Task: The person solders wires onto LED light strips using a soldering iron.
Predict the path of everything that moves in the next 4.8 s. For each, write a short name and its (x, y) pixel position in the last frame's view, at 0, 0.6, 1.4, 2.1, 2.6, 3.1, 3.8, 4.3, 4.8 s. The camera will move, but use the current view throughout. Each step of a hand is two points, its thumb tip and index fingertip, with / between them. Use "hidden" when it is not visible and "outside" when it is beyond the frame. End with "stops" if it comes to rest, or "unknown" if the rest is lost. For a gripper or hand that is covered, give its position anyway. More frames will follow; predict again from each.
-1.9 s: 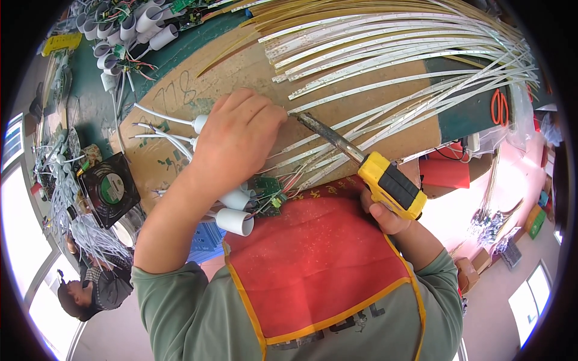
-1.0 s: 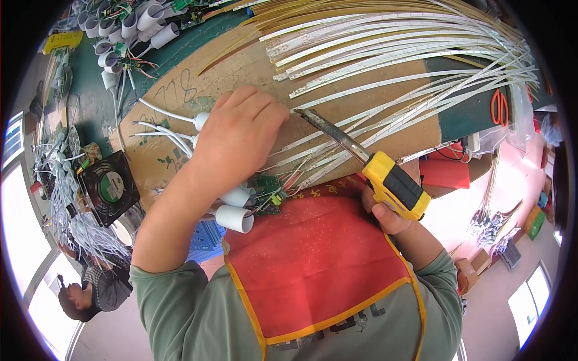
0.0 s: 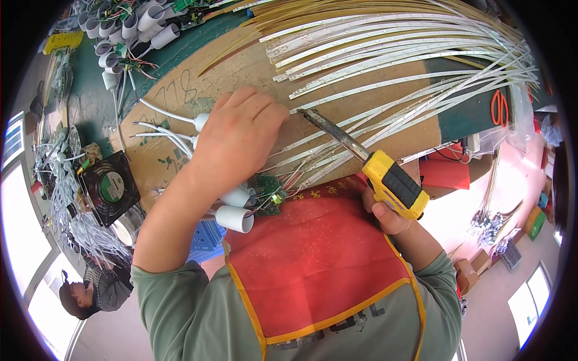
left hand: (274, 125)/(280, 118) (275, 116)/(276, 109) (276, 116)/(279, 110) (276, 116)/(278, 111) (276, 116)/(278, 112) (256, 124)/(263, 109) (272, 122)/(268, 115) (273, 119)/(271, 113) (279, 119)/(272, 114)
right hand: (367, 209)/(367, 183) (370, 206)/(371, 187) (365, 207)/(369, 175) (375, 206)/(370, 188) (377, 206)/(371, 186) (376, 204)/(373, 187) (374, 204)/(371, 187) (372, 205)/(375, 174) (370, 205)/(378, 171)

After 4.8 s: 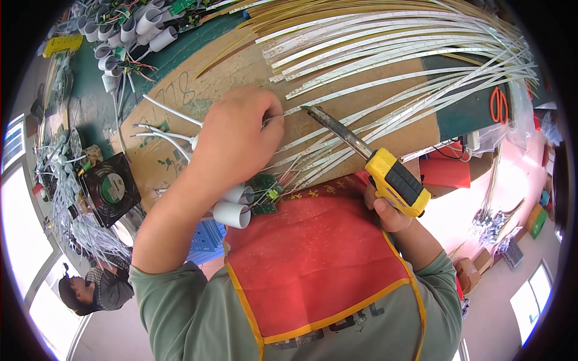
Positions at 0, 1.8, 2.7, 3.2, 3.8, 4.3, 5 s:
yellow soldering gun: (384, 167) (374, 168) (376, 169) (391, 171) (485, 96) (460, 33) (458, 93)
white LED strip: (394, 77) (394, 78) (393, 76) (393, 76) (406, 78) (403, 75) (401, 78)
right hand: (369, 204)/(377, 169) (367, 204)/(370, 178) (369, 205)/(372, 177) (375, 208)/(369, 194) (458, 147)/(444, 87) (462, 76)/(424, 44) (448, 140)/(423, 92)

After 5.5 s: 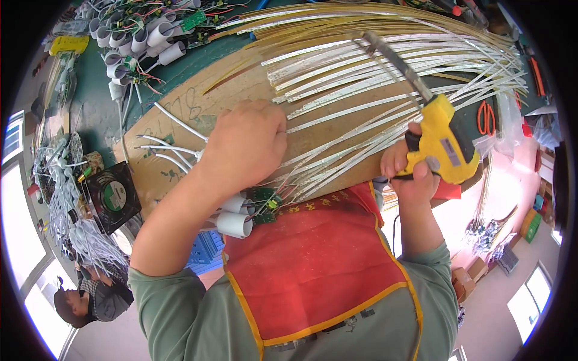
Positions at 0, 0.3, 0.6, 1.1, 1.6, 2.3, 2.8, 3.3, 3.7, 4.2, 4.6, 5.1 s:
yellow soldering gun: (438, 122) (379, 180) (374, 181) (372, 180) (377, 182) (424, 126) (408, 115) stops
white LED strip: (393, 98) (390, 99) (389, 99) (390, 99) (390, 99) (410, 99) stops
right hand: (424, 171)/(405, 123) (370, 218)/(368, 201) (366, 217)/(362, 203) (365, 216)/(361, 206) (366, 219)/(364, 203) (408, 171)/(401, 133) (391, 156)/(389, 151) (391, 155)/(389, 145) (394, 155)/(391, 139) (397, 156)/(392, 128) stops

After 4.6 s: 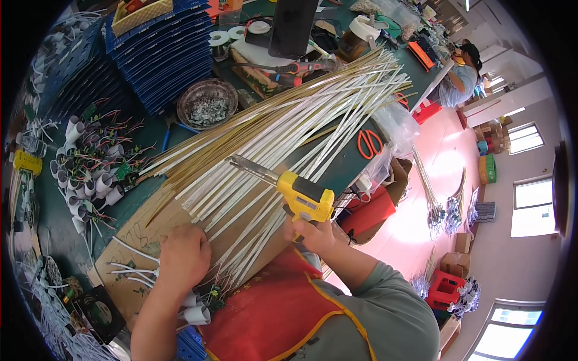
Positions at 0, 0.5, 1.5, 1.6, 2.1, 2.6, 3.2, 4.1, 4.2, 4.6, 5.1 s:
yellow soldering gun: (291, 187) (291, 187) (308, 183) (309, 183) (314, 183) (313, 181) (313, 184) (308, 185) (307, 185) (307, 185) (289, 242)
white end cap with cable and circuit board: (159, 261) (159, 262) (147, 257) (152, 259) (165, 283) (180, 276) (180, 276) hidden hidden hidden hidden
white LED strip: (273, 187) (273, 187) (273, 183) (271, 193) (278, 203) (283, 197) (283, 197) hidden hidden hidden hidden
left hand: (203, 244)/(201, 245) (203, 246)/(201, 245) (197, 262)/(192, 248) (202, 269)/(198, 256) (218, 276)/(210, 270) (117, 230)/(116, 216) (95, 221)/(93, 212) (201, 241)/(200, 236) (202, 240)/(201, 234) (207, 247)/(207, 242) (201, 242)/(200, 237)
right hand: (292, 225)/(288, 207) (293, 225)/(287, 206) (307, 222)/(293, 193) (309, 222)/(294, 194) (317, 216)/(301, 191) (316, 214)/(300, 190) (315, 218)/(299, 193) (310, 224)/(293, 196) (309, 224)/(293, 196) (308, 226)/(293, 197) (294, 273)/(294, 267)

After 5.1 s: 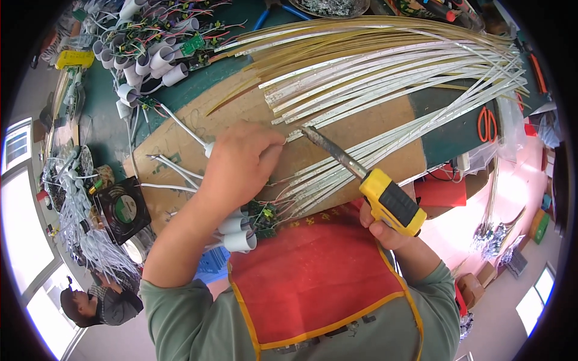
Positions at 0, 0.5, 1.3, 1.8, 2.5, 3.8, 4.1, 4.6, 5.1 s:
yellow soldering gun: (378, 187) (369, 190) (368, 190) (377, 191) (380, 189) (380, 187) (379, 188) (369, 190) (366, 188)
right hand: (369, 226)/(370, 218) (362, 223)/(362, 209) (359, 224)/(362, 195) (365, 224)/(363, 205) (368, 222)/(366, 213) (369, 219)/(363, 200) (368, 220)/(365, 211) (359, 225)/(357, 206) (355, 224)/(356, 201)

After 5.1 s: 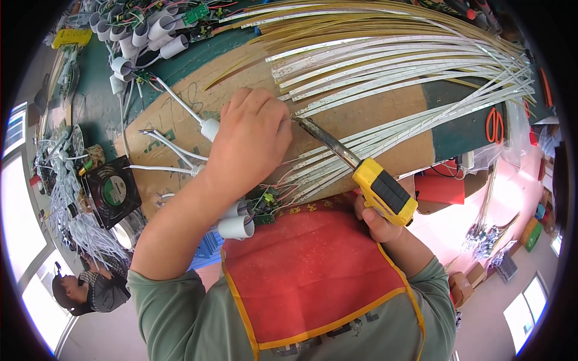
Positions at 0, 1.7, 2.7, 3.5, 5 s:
yellow soldering gun: (371, 177) (384, 180) (385, 181) (376, 185) (391, 184)
right hand: (358, 214)/(360, 190) (369, 217)/(362, 199) (369, 217)/(366, 208) (365, 218)/(364, 205) (372, 220)/(372, 218)

